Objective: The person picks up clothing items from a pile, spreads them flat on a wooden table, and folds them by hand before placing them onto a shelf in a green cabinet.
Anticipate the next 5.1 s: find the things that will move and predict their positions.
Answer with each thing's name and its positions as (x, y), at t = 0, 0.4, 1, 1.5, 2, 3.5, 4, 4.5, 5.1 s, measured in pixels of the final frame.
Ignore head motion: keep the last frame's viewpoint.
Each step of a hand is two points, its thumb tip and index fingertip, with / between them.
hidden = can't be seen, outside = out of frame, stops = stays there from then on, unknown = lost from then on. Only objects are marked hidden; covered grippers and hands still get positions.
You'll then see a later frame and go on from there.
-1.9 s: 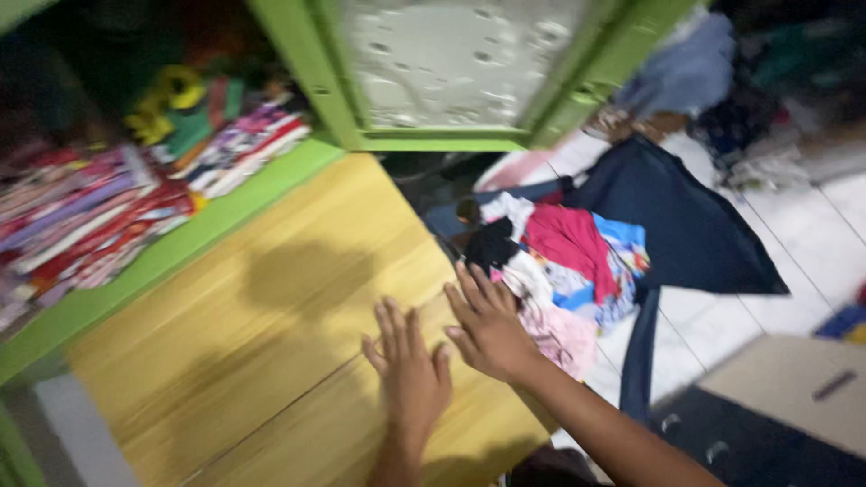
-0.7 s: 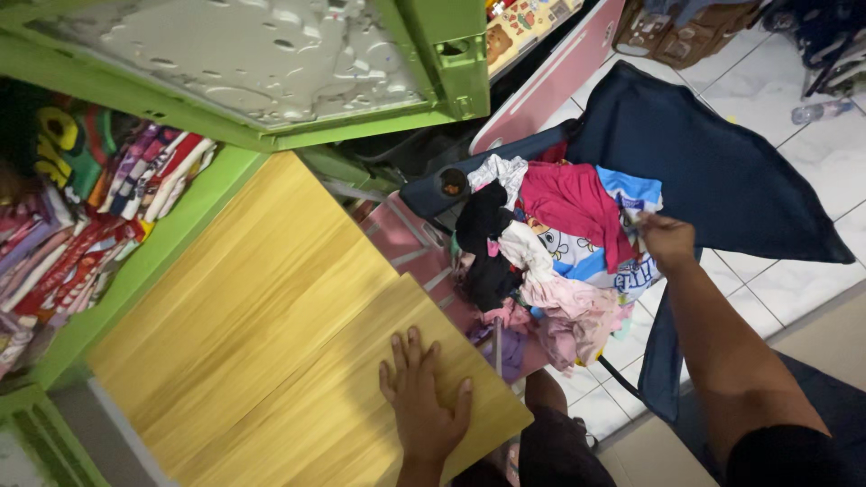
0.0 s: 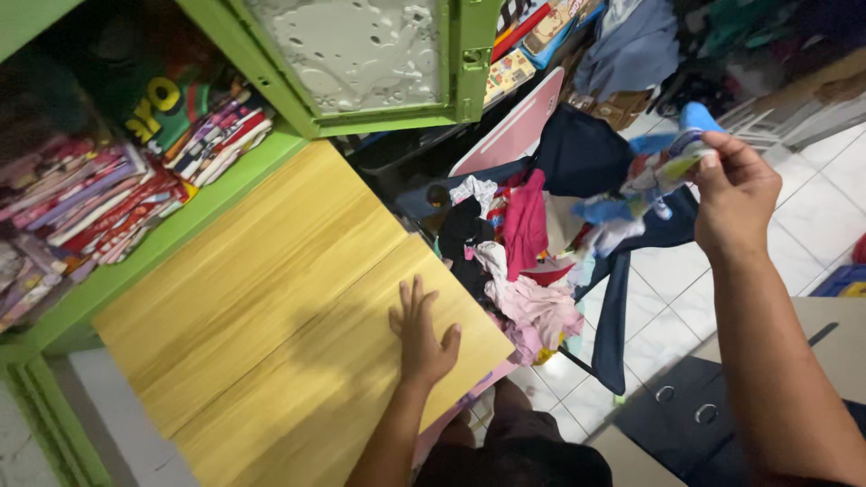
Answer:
blue and white Milkita T-shirt: (647, 183) (518, 278) outside outside outside (290, 357) (322, 341) (237, 439) (66, 470)
left hand: (456, 327)/(436, 294) (402, 329)/(362, 290) (182, 468)/(181, 443) outside outside outside (289, 461)/(280, 465) outside outside
right hand: (705, 155)/(704, 140) (580, 284)/(568, 268) (225, 403)/(195, 398) outside (312, 424)/(314, 403) (449, 342)/(430, 329) (469, 319)/(477, 294) (453, 245)/(447, 238) (291, 41)/(280, 46)

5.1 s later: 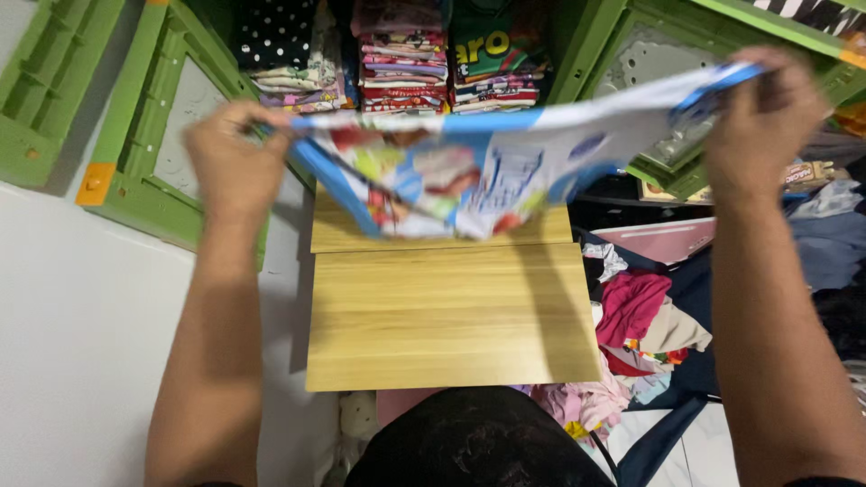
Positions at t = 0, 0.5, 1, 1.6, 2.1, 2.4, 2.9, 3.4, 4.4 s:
blue and white Milkita T-shirt: (480, 162) (453, 199) (449, 267) (452, 284) (448, 287) (434, 266) (435, 238) (437, 251) (450, 259)
left hand: (296, 125)/(288, 119) (340, 281)/(344, 282) (346, 349)/(344, 349) (360, 331)/(338, 307) (365, 220)/(349, 225) (335, 196)/(328, 204) (330, 188)/(313, 183) (344, 295)/(338, 295) (356, 343)/(337, 319)
right hand: (739, 70)/(735, 67) (609, 284)/(597, 275) (562, 367)/(558, 358) (532, 297)/(536, 297) (509, 192)/(525, 199) (521, 175)/(521, 177) (524, 157)/(533, 139) (535, 291)/(555, 283) (579, 295)/(580, 286)

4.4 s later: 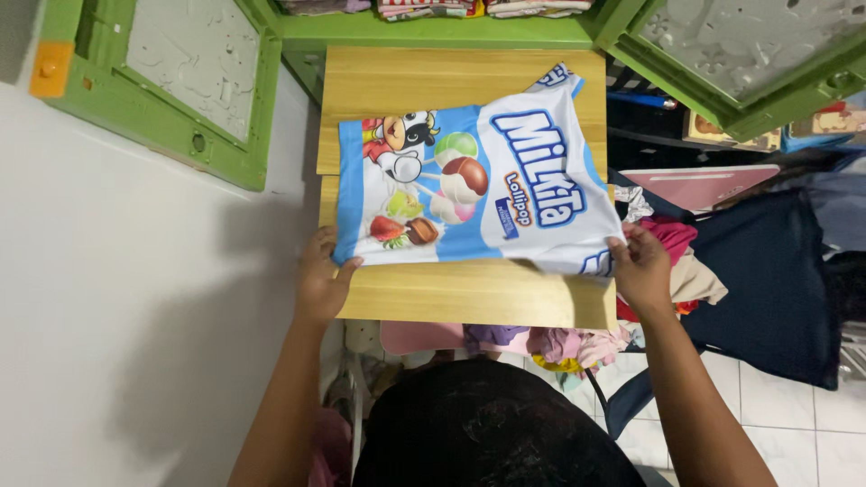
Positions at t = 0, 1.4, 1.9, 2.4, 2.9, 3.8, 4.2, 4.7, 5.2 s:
blue and white Milkita T-shirt: (474, 183) (458, 218) (459, 220) (450, 209) (451, 208) (447, 210) (448, 199) (455, 227) (451, 224)
left hand: (363, 263)/(344, 235) (411, 199)/(394, 164) (393, 197)/(380, 149) (337, 123)/(325, 123) (392, 153)/(395, 144) (354, 123)/(355, 116) (346, 124)/(351, 122) (342, 182)/(348, 176) (337, 156)/(322, 159)
right hand: (611, 239)/(614, 228) (554, 155)/(562, 139) (547, 106)/(564, 103) (554, 101)/(559, 95) (544, 96)/(541, 80) (548, 88)/(561, 74) (576, 100)/(578, 80) (564, 232)/(553, 214) (562, 186)/(572, 163)

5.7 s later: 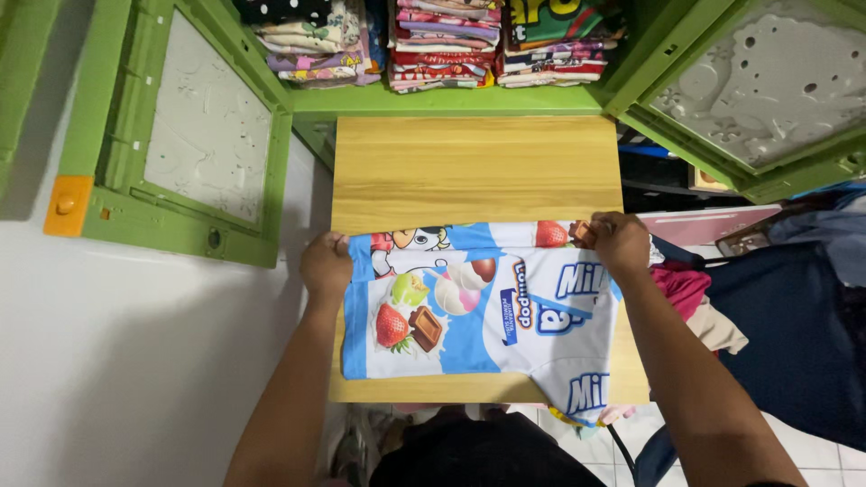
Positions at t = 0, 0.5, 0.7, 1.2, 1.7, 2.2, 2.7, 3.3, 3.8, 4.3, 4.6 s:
blue and white Milkita T-shirt: (476, 300) (477, 300) (479, 302) (477, 306) (475, 308) (472, 301) (475, 291) (483, 293) (496, 287) (499, 285) (491, 273)
left hand: (347, 237)/(344, 238) (376, 273)/(378, 254) (379, 270)/(383, 258) (369, 278)/(380, 267) (379, 297)/(384, 284) (357, 241)/(356, 243) (355, 227)/(343, 218) (377, 240)/(369, 228) (499, 302)/(516, 291) (545, 241)/(541, 239) (548, 241)/(535, 217)
right hand: (594, 225)/(595, 222) (548, 306)/(546, 292) (563, 299)/(560, 290) (569, 315)/(568, 300) (577, 335)/(574, 315) (582, 244)/(586, 232) (600, 228)/(613, 214) (557, 331)/(558, 301) (605, 340)/(592, 315) (610, 247)/(613, 239) (617, 227)/(628, 207)

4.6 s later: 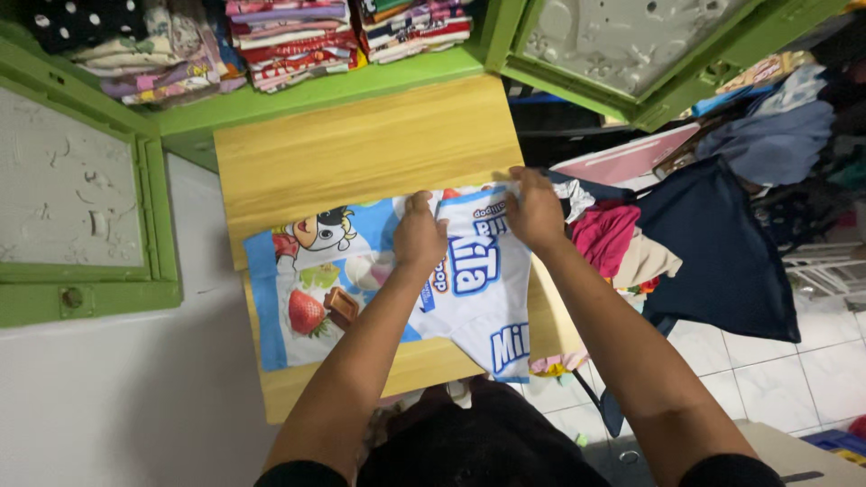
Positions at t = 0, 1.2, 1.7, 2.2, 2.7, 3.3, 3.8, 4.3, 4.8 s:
blue and white Milkita T-shirt: (399, 271) (406, 296) (422, 285) (419, 279) (415, 274) (402, 274) (411, 271) stops
left hand: (448, 225)/(431, 203) (314, 387)/(322, 378) (303, 316)/(299, 307) (300, 309)/(289, 297) (380, 292)/(373, 287) (449, 234)/(449, 224) (432, 292)/(429, 277) (302, 315)/(280, 315) (296, 308)/(243, 317)
right hand: (510, 194)/(515, 172) (565, 374)/(536, 360) (548, 254)/(547, 258) (520, 210)/(517, 215) (509, 208)/(511, 216) (514, 220)/(514, 214) (528, 299)/(512, 266) (502, 305)/(508, 274) (510, 303)/(521, 268)

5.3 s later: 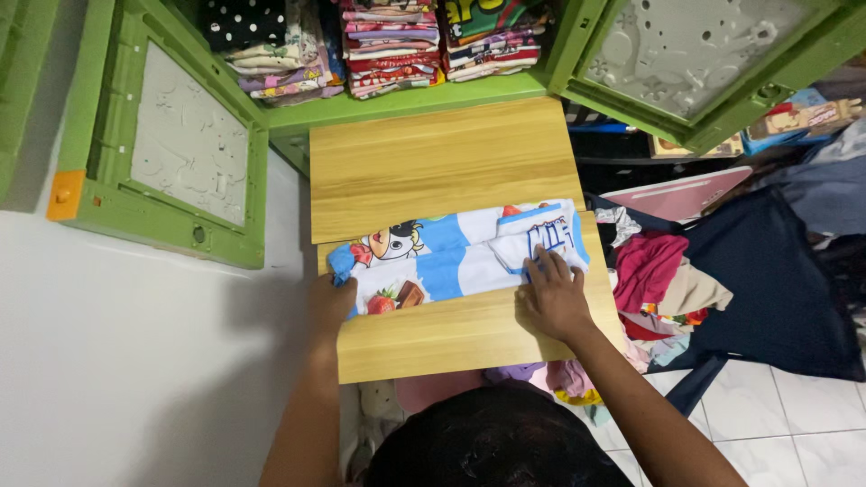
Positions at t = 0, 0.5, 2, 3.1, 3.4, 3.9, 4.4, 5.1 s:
blue and white Milkita T-shirt: (457, 257) (458, 260) (490, 249) (541, 238) (515, 237) (506, 253) (516, 257) (514, 262)
left hand: (349, 282)/(345, 290) (354, 257)/(324, 233) (415, 239)/(421, 235) (523, 189)/(512, 180) (491, 299)/(491, 283) (479, 279)/(469, 261) (487, 298)/(472, 255) (490, 304)/(484, 286)
right hand: (522, 294)/(530, 258) (473, 324)/(457, 290) (385, 313)/(430, 270) (578, 240)/(593, 227) (555, 256)/(564, 248) (544, 231)/(556, 231) (555, 227)/(572, 218) (564, 271)/(579, 242)

